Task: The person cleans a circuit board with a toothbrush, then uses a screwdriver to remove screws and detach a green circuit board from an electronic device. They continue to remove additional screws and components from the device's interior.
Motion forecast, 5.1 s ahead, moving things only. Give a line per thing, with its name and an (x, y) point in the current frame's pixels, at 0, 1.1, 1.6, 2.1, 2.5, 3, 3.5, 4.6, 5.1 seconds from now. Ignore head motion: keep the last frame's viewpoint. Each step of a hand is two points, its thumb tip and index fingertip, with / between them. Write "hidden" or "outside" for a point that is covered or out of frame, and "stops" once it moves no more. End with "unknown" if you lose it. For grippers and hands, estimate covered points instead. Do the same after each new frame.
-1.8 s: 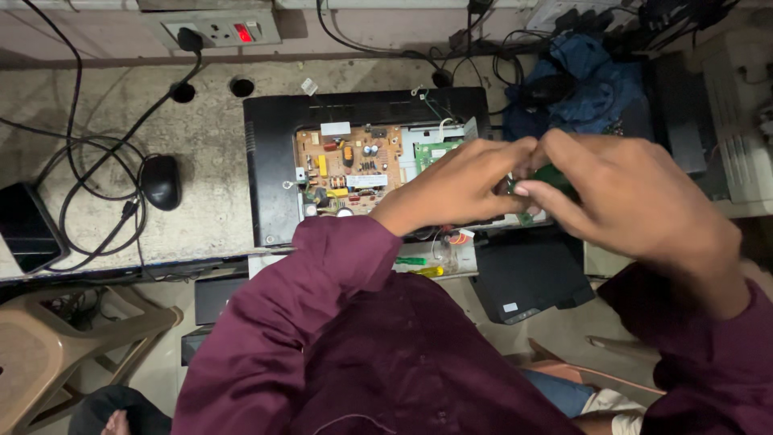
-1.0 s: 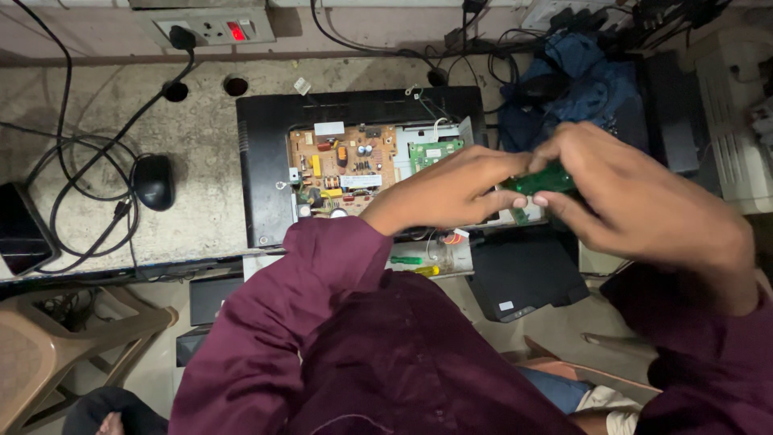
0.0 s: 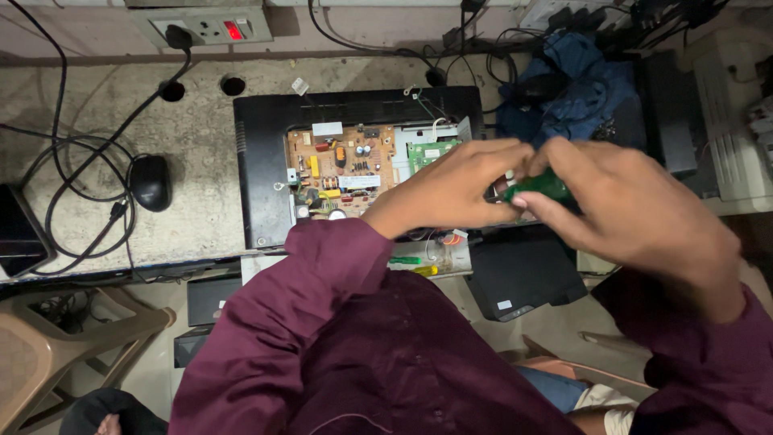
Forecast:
left hand: (519, 211)/(525, 171) (512, 209)/(521, 171) (517, 215)/(517, 174) (519, 212)/(523, 168) (515, 215)/(519, 174) (510, 219)/(523, 181) (504, 213)/(498, 173) (458, 213)/(466, 198) (465, 214)/(470, 196)
right hand: (523, 206)/(551, 171) (532, 208)/(539, 169) (522, 208)/(532, 167) (524, 199)/(546, 168) (525, 211)/(556, 178) (521, 212)/(551, 182) (520, 205)/(547, 171) (524, 202)/(548, 159) (524, 203)/(532, 163)

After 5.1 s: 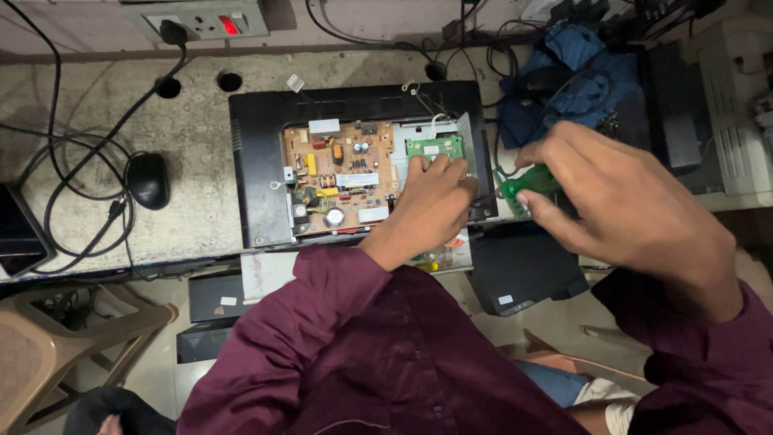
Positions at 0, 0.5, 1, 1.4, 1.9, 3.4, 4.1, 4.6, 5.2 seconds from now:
large green-handled screwdriver: (515, 187) (628, 172) (578, 149) (534, 132) (522, 138) (514, 146) (575, 137) (501, 253) (408, 257)
left hand: (464, 211)/(469, 193) (464, 210)/(467, 192) (468, 205)/(471, 188) (475, 202)/(474, 187) (313, 284)/(322, 275) (280, 269)/(273, 265) (280, 271)/(271, 270) (281, 279)/(275, 276) (280, 281)/(276, 276)
right hand: (523, 200)/(531, 160) (690, 176)/(710, 156) (598, 166)/(581, 172) (560, 151)/(538, 157) (553, 158)/(540, 162) (545, 162)/(542, 163) (583, 165)/(569, 164) (484, 252)/(495, 234) (425, 249)/(417, 237)

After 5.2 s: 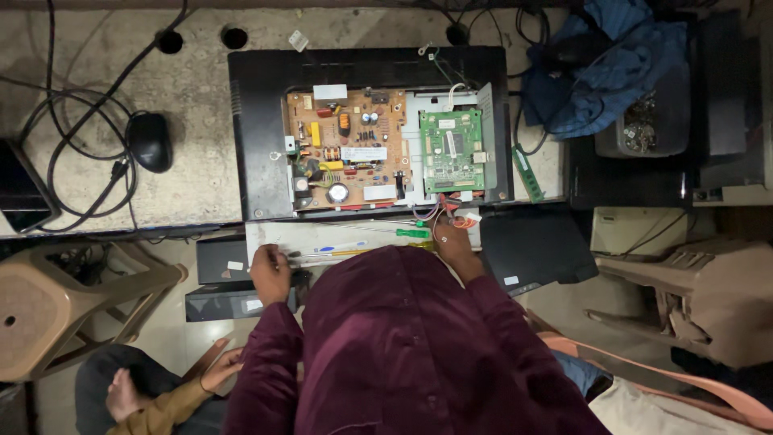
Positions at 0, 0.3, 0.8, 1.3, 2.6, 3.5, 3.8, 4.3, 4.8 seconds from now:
large green-handled screwdriver: (411, 233) (447, 215) stops
green circuit board with white connectors: (452, 151) (452, 151) (452, 151) (465, 152) (490, 176) (416, 196) (461, 242) (539, 233) (530, 134)
left hand: (279, 251)/(275, 245) (308, 244)/(305, 239) (439, 202)/(444, 139) (437, 199)/(450, 123) (398, 273)/(425, 157) (405, 265)/(355, 187) (439, 291)/(421, 243) (441, 291)/(441, 238) (272, 182)/(218, 124)
right hand: (428, 226)/(421, 213) (429, 230)/(426, 220) (436, 241)/(437, 225) (439, 239)/(442, 222) (437, 241)/(439, 221) (445, 240)/(446, 236) (474, 303)/(469, 264) (552, 277)/(527, 250) (526, 152)/(525, 147)

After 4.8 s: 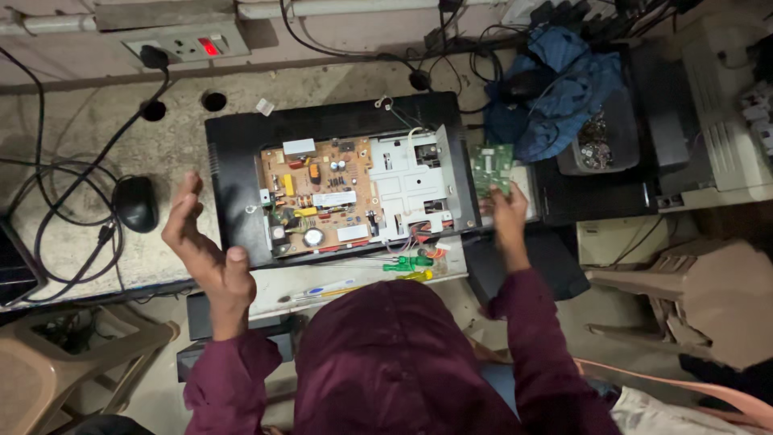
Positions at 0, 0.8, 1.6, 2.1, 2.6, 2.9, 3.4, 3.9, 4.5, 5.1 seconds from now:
large green-handled screwdriver: (394, 267) (394, 267) (394, 267) (394, 267) (394, 267) (394, 267) (394, 267) (394, 267) (404, 272) (438, 233)
green circuit board with white connectors: (492, 169) (478, 178) hidden hidden hidden hidden hidden hidden hidden hidden
left hand: (238, 246)/(187, 197) (242, 237)/(190, 192) (252, 233)/(198, 196) (256, 232)/(200, 195) (260, 228)/(204, 191) (261, 228)/(207, 191) stops
right hand: (493, 184)/(491, 180) (463, 169)/(476, 158) (465, 172)/(472, 163) (466, 173)/(473, 166) (467, 182)/(479, 167) (496, 199)/(490, 201) (426, 259)/(424, 251) (425, 266)/(421, 254) (432, 274)/(428, 258) (525, 196)/(550, 186)

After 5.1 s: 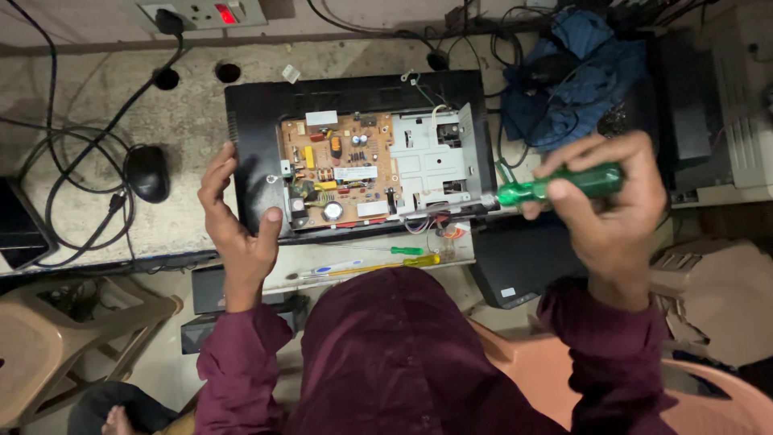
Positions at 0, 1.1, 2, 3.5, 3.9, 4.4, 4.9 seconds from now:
large green-handled screwdriver: (507, 195) (384, 174) (373, 181) (386, 175) (386, 181) (374, 181) (368, 195)
left hand: (278, 203)/(229, 160) (277, 204)/(228, 163) (404, 203)/(409, 164) (412, 190)/(405, 143) (412, 194)/(412, 150) (415, 199)/(418, 180) (411, 199)/(417, 177)
right hand: (552, 180)/(579, 172) (418, 185)/(430, 158) (402, 188)/(423, 158) (410, 198)/(416, 161) (408, 192)/(419, 155) (413, 131)/(424, 186) (438, 170)/(476, 178)

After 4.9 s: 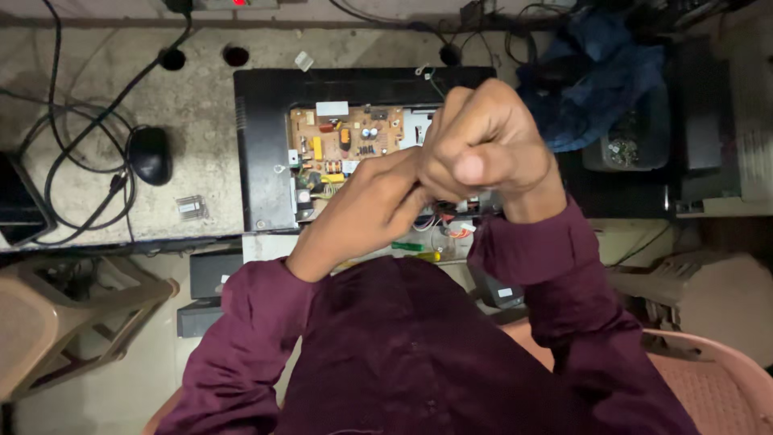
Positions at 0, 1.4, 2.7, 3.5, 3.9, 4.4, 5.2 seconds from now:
left hand: (428, 191)/(435, 169) (428, 186)/(435, 158) (436, 186)/(436, 158) (439, 190)/(436, 167) (440, 188)/(443, 152) (441, 190)/(439, 156) (431, 190)/(434, 159)
right hand: (467, 162)/(502, 172) (423, 188)/(450, 150) (426, 184)/(443, 146) (443, 194)/(444, 155) (434, 183)/(448, 146) (447, 177)/(453, 142) (428, 192)/(446, 128)

